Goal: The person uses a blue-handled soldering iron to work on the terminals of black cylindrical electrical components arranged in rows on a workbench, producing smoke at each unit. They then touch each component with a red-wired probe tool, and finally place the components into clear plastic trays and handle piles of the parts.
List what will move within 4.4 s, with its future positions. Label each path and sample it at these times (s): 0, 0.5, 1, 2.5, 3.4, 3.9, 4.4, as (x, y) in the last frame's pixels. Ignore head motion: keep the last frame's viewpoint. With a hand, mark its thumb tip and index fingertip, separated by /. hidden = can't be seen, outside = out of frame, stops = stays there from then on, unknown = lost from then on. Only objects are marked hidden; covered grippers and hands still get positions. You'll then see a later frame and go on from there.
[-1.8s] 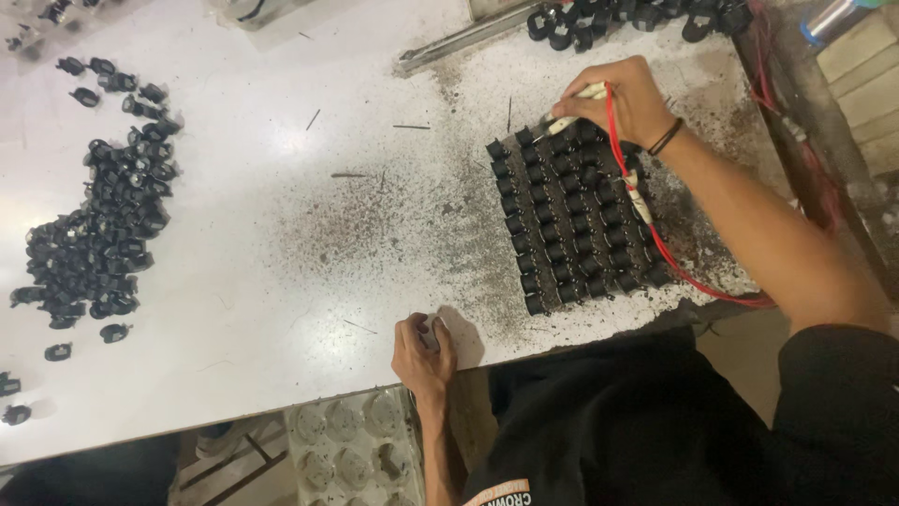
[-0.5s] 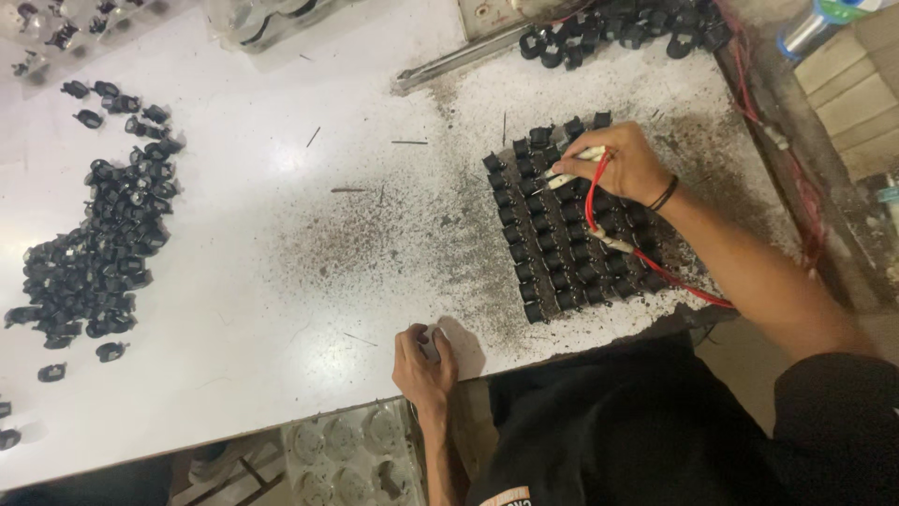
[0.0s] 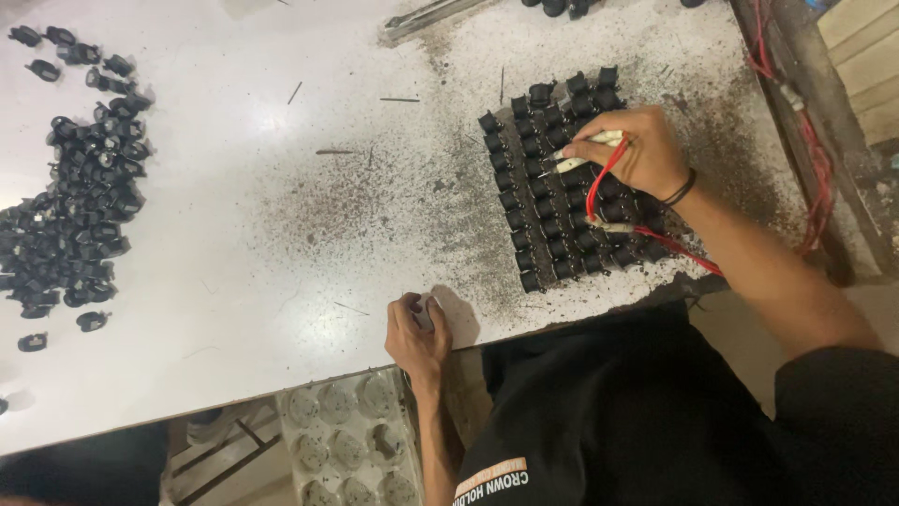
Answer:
red-wired white probe tool: (587, 150) (593, 170) (598, 190) (628, 245) (594, 273) (576, 258) (576, 230)
right hand: (569, 150)/(577, 141) (578, 172)/(582, 162) (583, 193)/(591, 183) (616, 249)/(618, 234) (589, 283)/(588, 264) (567, 266)/(565, 251) (562, 243)/(566, 226)

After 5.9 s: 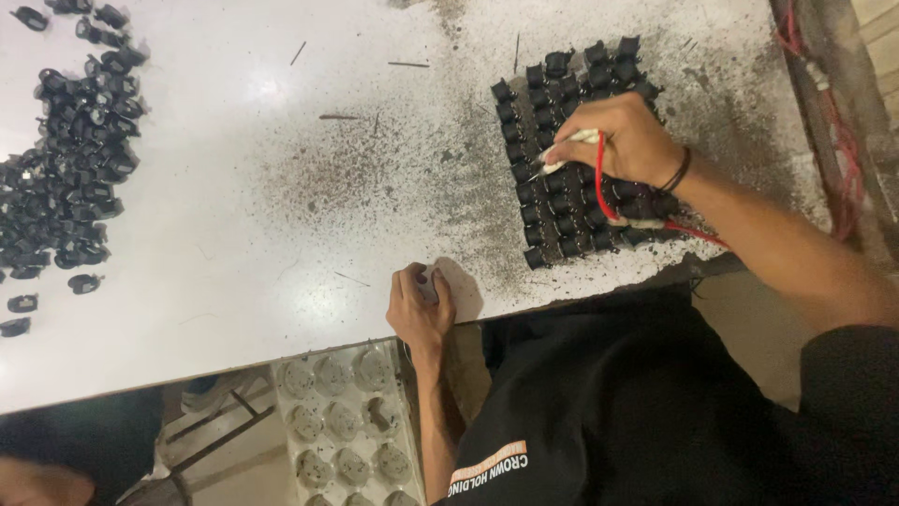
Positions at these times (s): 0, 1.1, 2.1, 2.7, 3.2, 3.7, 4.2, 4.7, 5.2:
red-wired white probe tool: (566, 150) (560, 77) (552, 58) hidden hidden hidden hidden hidden hidden
thin solder wire: hidden hidden hidden hidden hidden hidden (356, 270) (355, 301) (355, 301)
left hand: (435, 270)/(423, 267) (433, 270)/(422, 267) (432, 274)/(422, 270) (433, 287)/(430, 257) (466, 280)/(455, 246) (393, 374)/(369, 350) (348, 346)/(341, 345) (337, 334)/(345, 320) (301, 353)/(300, 349)
right hand: (555, 155)/(563, 142) (545, 80)/(553, 73) (537, 62)/(541, 55) unknown

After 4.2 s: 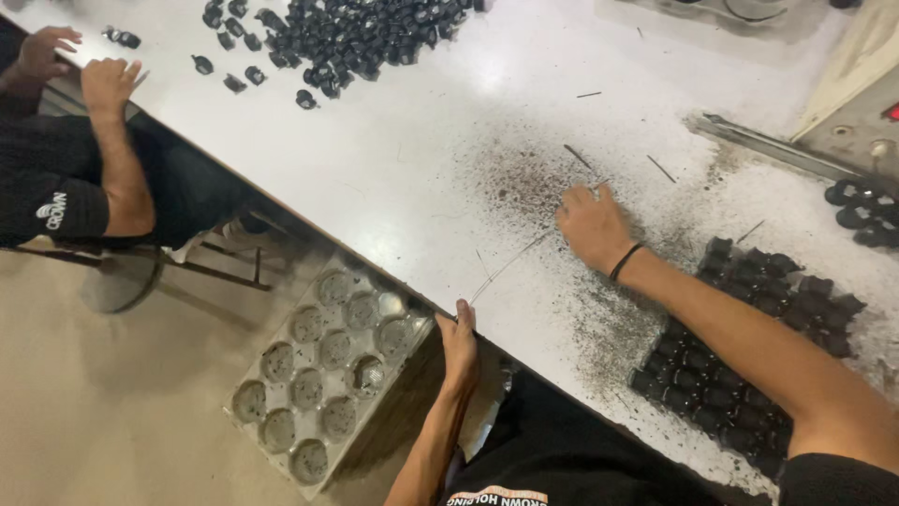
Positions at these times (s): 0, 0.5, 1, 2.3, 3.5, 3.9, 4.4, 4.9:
thin solder wire: (511, 263) (487, 282) stops
clear plastic tray with a hole: (334, 358) (334, 358) (336, 349) (423, 214) (430, 207) (400, 224) stops
clear plastic tray: hidden hidden hidden (315, 375) (298, 373) (302, 385) (256, 363) outside
left hand: (459, 307)/(446, 300) (455, 291)/(458, 286) (419, 279)/(419, 275) (403, 358)/(394, 346) (362, 300)/(358, 292) (328, 325)/(340, 334) (166, 370)/(186, 372) outside
right hand: (575, 222)/(574, 215) (510, 293)/(507, 232) (523, 281)/(507, 237) (558, 297)/(547, 255) (587, 249)/(569, 243) (480, 286)/(462, 284) (383, 348)/(386, 346) (317, 288)/(284, 245)

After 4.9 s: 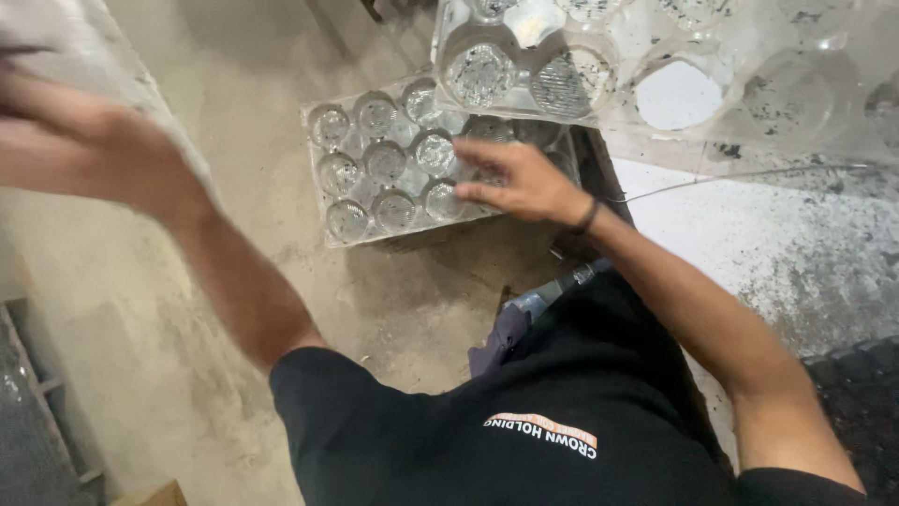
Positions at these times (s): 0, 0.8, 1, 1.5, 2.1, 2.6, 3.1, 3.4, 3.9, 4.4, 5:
clear plastic tray with a hole: (681, 42) (490, 161) (319, 205) (310, 181) (394, 234) (438, 235) stops
clear plastic tray: (77, 70) (664, 88) (648, 102) (660, 116) (641, 158) (671, 161) (678, 165) stops
bunch of black cylindrical components: hidden hidden hidden hidden hidden (775, 258) (819, 228) stops
bunch of black cylindrical components: hidden hidden hidden hidden hidden hidden (686, 354) (726, 229) (742, 230) stops
bunch of black cylindrical components: hidden hidden hidden hidden hidden hidden (665, 378) (666, 381) (683, 214) (666, 216) (661, 234)
bunch of black cylindrical components: hidden hidden hidden hidden hidden hidden hidden hidden (761, 356) (847, 202) (851, 153)
left hand: (55, 95)/(21, 69) (511, 204)/(522, 195) (330, 224)/(344, 216) (328, 198)/(330, 194) (460, 230)/(453, 212) (592, 243)/(602, 226) (618, 397)/(677, 381) (630, 408)/(675, 387) (698, 274)/(698, 234) (683, 290)/(697, 236) (631, 426)/(682, 415)
right hand: (432, 195)/(422, 129) (832, 215)/(833, 184) (832, 205)/(824, 176) (704, 258)/(725, 228) (797, 307)/(776, 287) (785, 303)/(780, 275) (693, 380)/(677, 356) (735, 270)/(736, 238) (768, 388)/(749, 359) (842, 238)/(842, 211) (711, 397)/(697, 370)

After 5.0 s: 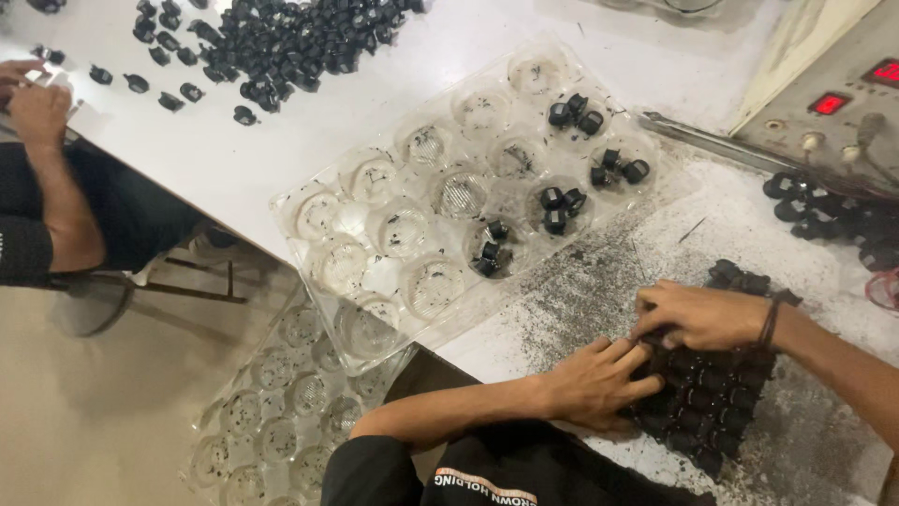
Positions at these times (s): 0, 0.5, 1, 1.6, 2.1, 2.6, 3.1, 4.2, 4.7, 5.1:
bunch of black cylindrical components: (655, 335) (525, 158) stops
bunch of black cylindrical components: (643, 387) (591, 327) (466, 187) (483, 186) (489, 191) stops
bunch of black cylindrical components: hidden hidden (708, 303) (536, 66) stops
bunch of black cylindrical components: hidden hidden hidden hidden (691, 366) (694, 386) (527, 209) (458, 143) (421, 152) (425, 146)
bunch of black cylindrical components: hidden hidden hidden hidden (689, 311) (690, 286) (690, 275) (712, 235) (588, 168) (485, 113)
left hand: (632, 437)/(656, 386) (598, 364)/(614, 313) (495, 205)/(474, 183) (507, 207)/(489, 178) (671, 439)/(696, 376) (670, 455)/(697, 413) (540, 216)/(537, 200) (490, 156)/(479, 128) (460, 86)/(463, 69) (469, 172)/(456, 129)
right hand: (661, 348)/(633, 334) (570, 170)/(538, 163) (717, 317)/(685, 302) (551, 85)/(518, 73) (702, 312)/(671, 304) (716, 311)/(673, 291) (697, 289)/(675, 277) (702, 238)/(704, 229) (495, 121)/(496, 116) (485, 111)/(485, 102)

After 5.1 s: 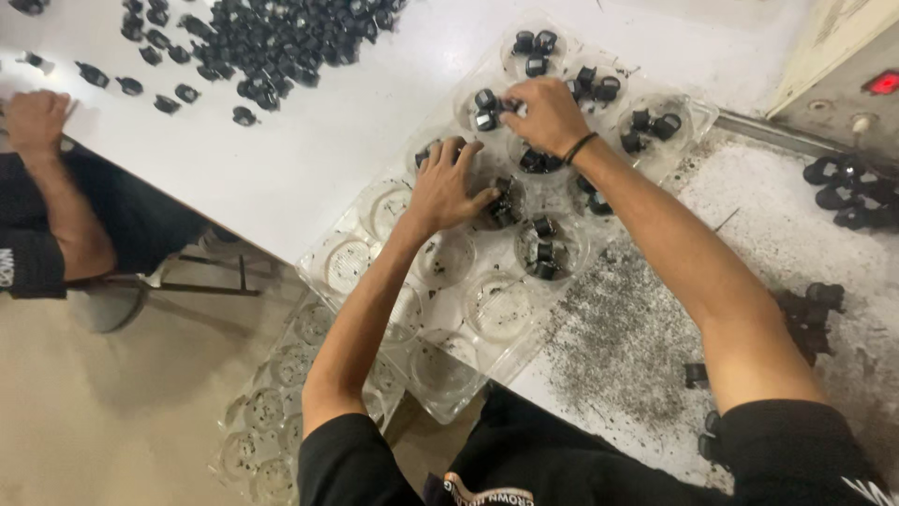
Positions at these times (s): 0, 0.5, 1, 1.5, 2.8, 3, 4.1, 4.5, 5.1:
bunch of black cylindrical components: (438, 155) (466, 172) (467, 179) (433, 159) stops
bunch of black cylindrical components: hidden (811, 320) (732, 264) (529, 269) stops
bunch of black cylindrical components: hidden hidden hidden hidden (726, 445) (734, 430) (437, 268) (435, 273) (440, 286)
bunch of black cylindrical components: hidden hidden hidden hidden hidden hidden (636, 242) (466, 209) (466, 209)
left hand: (487, 181)/(472, 135) (485, 186)/(482, 174) (514, 201)/(500, 174) (467, 169)/(439, 165) (713, 482)/(742, 427) (716, 478)/(743, 426) (468, 285)/(452, 271) (479, 288)/(454, 266) (772, 496)/(800, 469)
right hand: (502, 113)/(502, 103) (802, 307)/(796, 263) (701, 281)/(694, 268) (685, 304)/(660, 273) (530, 336)/(504, 327) (603, 302)/(568, 303) (615, 270)/(604, 248) (549, 239)/(521, 236) (814, 450)/(778, 402)

